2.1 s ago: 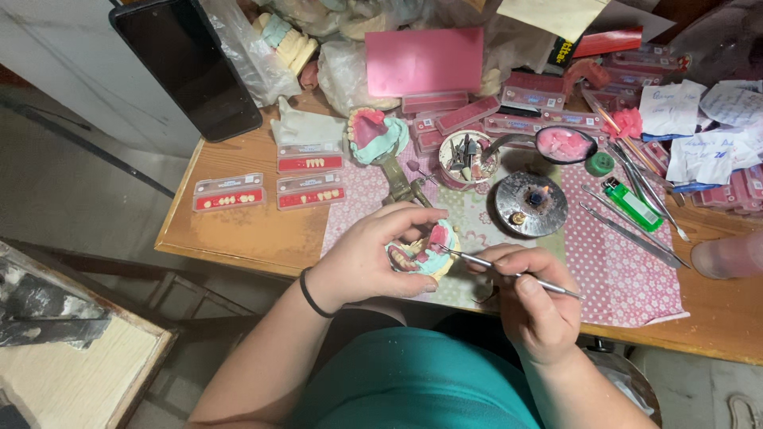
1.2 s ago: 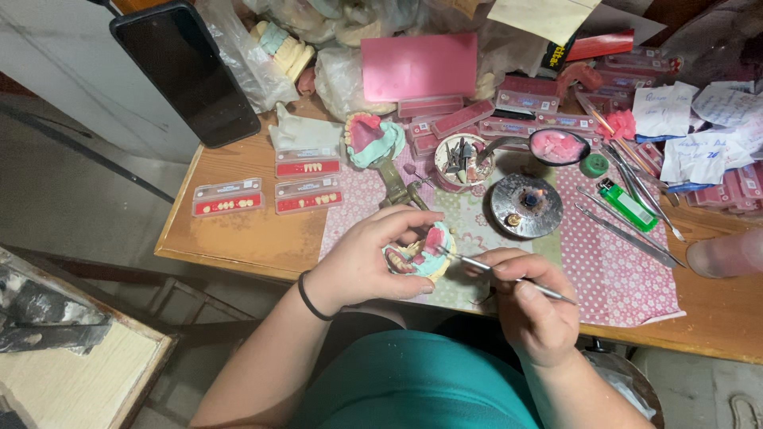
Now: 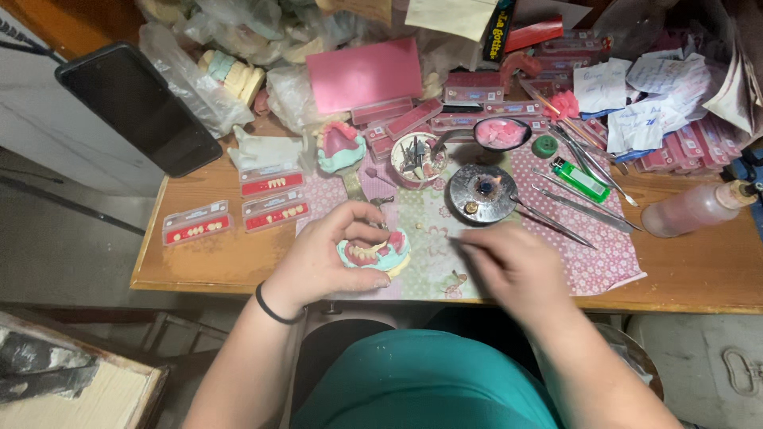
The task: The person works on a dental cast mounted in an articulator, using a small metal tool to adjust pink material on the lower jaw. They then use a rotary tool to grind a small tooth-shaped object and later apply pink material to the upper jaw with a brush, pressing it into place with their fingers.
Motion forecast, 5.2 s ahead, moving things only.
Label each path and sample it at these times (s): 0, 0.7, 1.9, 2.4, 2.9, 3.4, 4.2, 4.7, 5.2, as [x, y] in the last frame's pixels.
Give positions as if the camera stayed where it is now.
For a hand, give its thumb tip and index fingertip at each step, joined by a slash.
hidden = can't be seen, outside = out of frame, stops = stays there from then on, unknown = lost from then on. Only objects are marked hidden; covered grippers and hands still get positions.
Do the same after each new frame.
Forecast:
left hand: [385, 287]/[380, 222] [382, 288]/[377, 228] [379, 289]/[376, 227] [380, 287]/[375, 227] [378, 290]/[374, 228] [378, 288]/[372, 230] stops
right hand: [466, 247]/[459, 237] [419, 235]/[430, 231] [390, 254]/[389, 240] [386, 255]/[384, 242] [388, 253]/[382, 242] [388, 246]/[382, 244] [387, 250]/[383, 248] [389, 244]/[383, 243] [389, 244]/[388, 247]

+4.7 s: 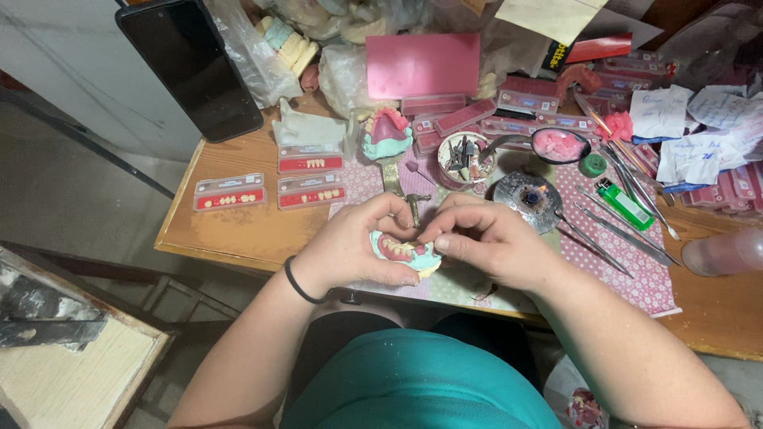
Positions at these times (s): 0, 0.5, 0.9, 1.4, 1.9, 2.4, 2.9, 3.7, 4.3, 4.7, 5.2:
metal articulator with dental casts: [397, 192] [397, 191] [397, 190] [398, 189] [397, 189] [398, 190] [396, 189] [395, 202] [401, 207] [412, 214] [416, 232]
left hand: [415, 286]/[406, 228] [416, 284]/[405, 227] [417, 287]/[402, 229] [415, 283]/[399, 226] [416, 285]/[399, 229] [416, 286]/[395, 226] [415, 288]/[399, 219] [389, 155]/[365, 112] [431, 172]/[396, 117] [426, 136]/[411, 107] [461, 161]/[449, 138]
right hand: [431, 242]/[424, 240] [431, 242]/[427, 245] [432, 242]/[429, 247] [435, 233]/[424, 238] [431, 242]/[427, 242] [430, 240]/[428, 244] [450, 234]/[434, 203] [417, 287]/[446, 197] [415, 291]/[449, 195] [396, 323]/[437, 223] [567, 243]/[586, 234]

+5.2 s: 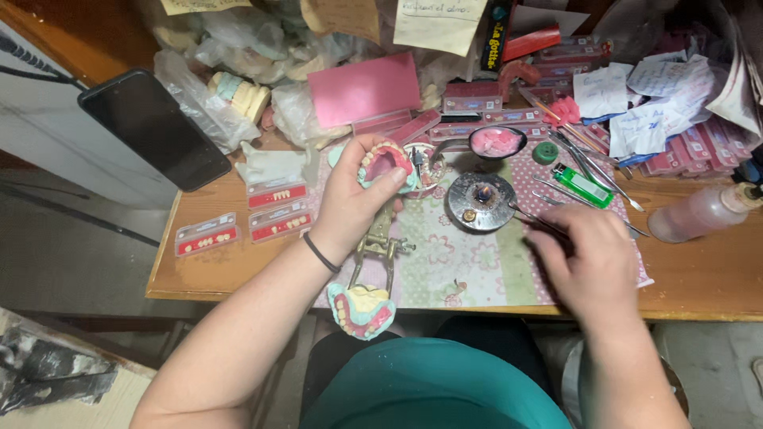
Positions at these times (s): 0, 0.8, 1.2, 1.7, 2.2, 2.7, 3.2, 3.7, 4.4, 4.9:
metal articulator with dental casts: [376, 244] [390, 267] [381, 272] [382, 272] [380, 273] [378, 274] [379, 274] [389, 263] stops
metal wax carving tool: [548, 225] [553, 218] [548, 213] [523, 237] [527, 239] [518, 237] [485, 292] [524, 248] [464, 205] [464, 207]
left hand: [404, 172]/[392, 153] [448, 211]/[448, 181] [447, 219]/[445, 193] [444, 222]/[443, 193] [444, 226]/[445, 197] [442, 227]/[446, 195] [437, 221]/[441, 195] [426, 204]/[430, 177] [422, 197]/[424, 160] [421, 198]/[423, 162]
right hand: [528, 232]/[545, 220] [537, 205]/[528, 190] [551, 204]/[528, 196] [529, 226]/[501, 228] [523, 228]/[495, 234] [514, 226]/[489, 232] [472, 272]/[454, 262] [529, 242]/[489, 226] [421, 195]/[442, 220] [421, 199]/[443, 229]

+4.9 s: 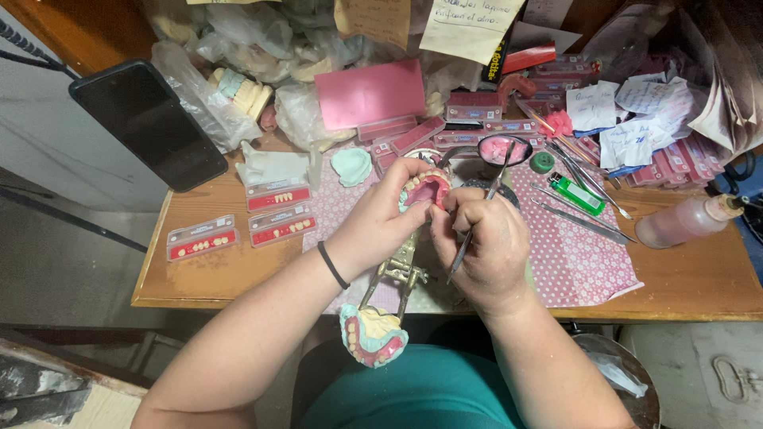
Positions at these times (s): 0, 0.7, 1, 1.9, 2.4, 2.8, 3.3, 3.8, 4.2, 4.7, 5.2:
metal articulator with dental casts: [398, 268] [394, 269] [394, 266] [388, 261] [385, 265] [382, 265] [382, 272] [386, 275] stops
metal wax carving tool: [480, 212] [478, 221] [482, 205] [649, 222] [591, 114] [641, 135] [564, 211] [556, 211] [545, 235] [532, 244] [532, 244]
left hand: [432, 204]/[434, 167] [429, 204]/[434, 172] [424, 196]/[426, 168] [425, 187]/[424, 171] [423, 190]/[423, 174] [426, 190]/[427, 176] [432, 199]/[438, 183] [439, 207]/[443, 191] [439, 211]/[443, 194] [441, 211]/[448, 199] [442, 213]/[449, 197]
right hand: [438, 204]/[460, 234] [435, 208]/[460, 238] [431, 200]/[463, 223] [604, 185]/[647, 212] [590, 118]/[595, 108] [603, 130]/[638, 113] [555, 199]/[531, 189] [548, 204]/[532, 198] [528, 226]/[517, 220] [518, 234]/[502, 231] [517, 237]/[499, 233]

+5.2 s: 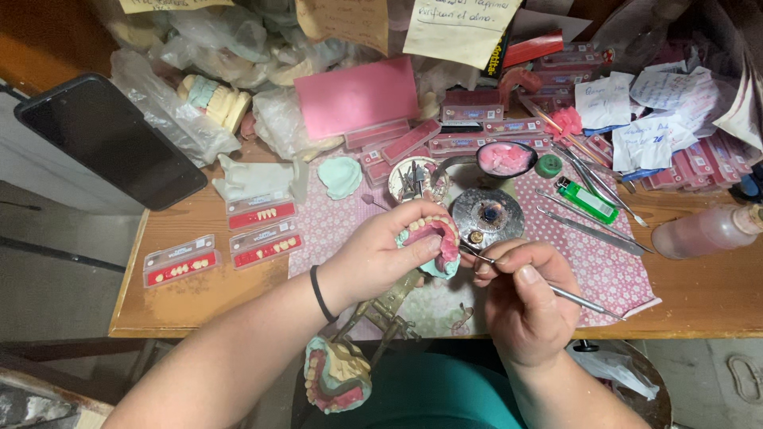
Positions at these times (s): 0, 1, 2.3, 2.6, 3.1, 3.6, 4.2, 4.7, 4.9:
metal wax carving tool: [541, 282] [534, 279] [525, 282] [519, 289] [500, 319] [471, 294] [539, 306] [585, 187] [592, 183]
left hand: [439, 241]/[448, 220] [438, 243]/[447, 221] [439, 245]/[451, 224] [439, 244]/[450, 225] [438, 240]/[446, 223] [432, 233]/[439, 204] [423, 230]/[427, 201] [418, 221]/[420, 199] [416, 219]/[418, 196]
right hand: [524, 273]/[504, 267] [521, 272]/[503, 267] [516, 269]/[497, 269] [506, 276]/[490, 273] [480, 293]/[464, 283] [432, 252]/[461, 270] [493, 245]/[538, 269] [526, 160]/[566, 159] [542, 152]/[578, 160]

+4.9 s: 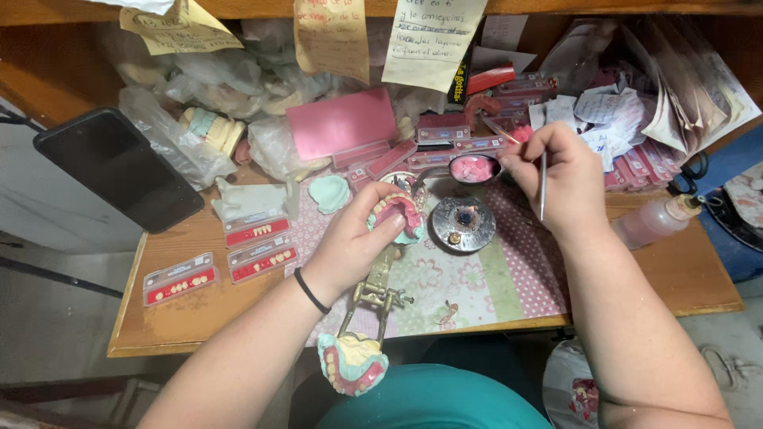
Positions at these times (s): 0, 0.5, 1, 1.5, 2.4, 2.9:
metal articulator with dental casts: [373, 294] [371, 274] [373, 249] [371, 250] [366, 252] [365, 247]
metal wax carving tool: [544, 176] [564, 231] [548, 241] [545, 241] [537, 243] [537, 243]
round metal alcohol burner: [463, 223] [463, 223] [463, 223] [464, 222] [464, 207] [464, 207]
left hand: [401, 217]/[402, 199] [382, 198]/[384, 177] [363, 183]/[355, 152] [370, 184]/[364, 154] [359, 192]/[368, 161] [336, 175]/[369, 162]
right hand: [504, 157]/[533, 161] [530, 220]/[540, 213] [534, 246]/[530, 247] [458, 260]/[493, 198] [389, 354]/[397, 272] [386, 339]/[386, 291]

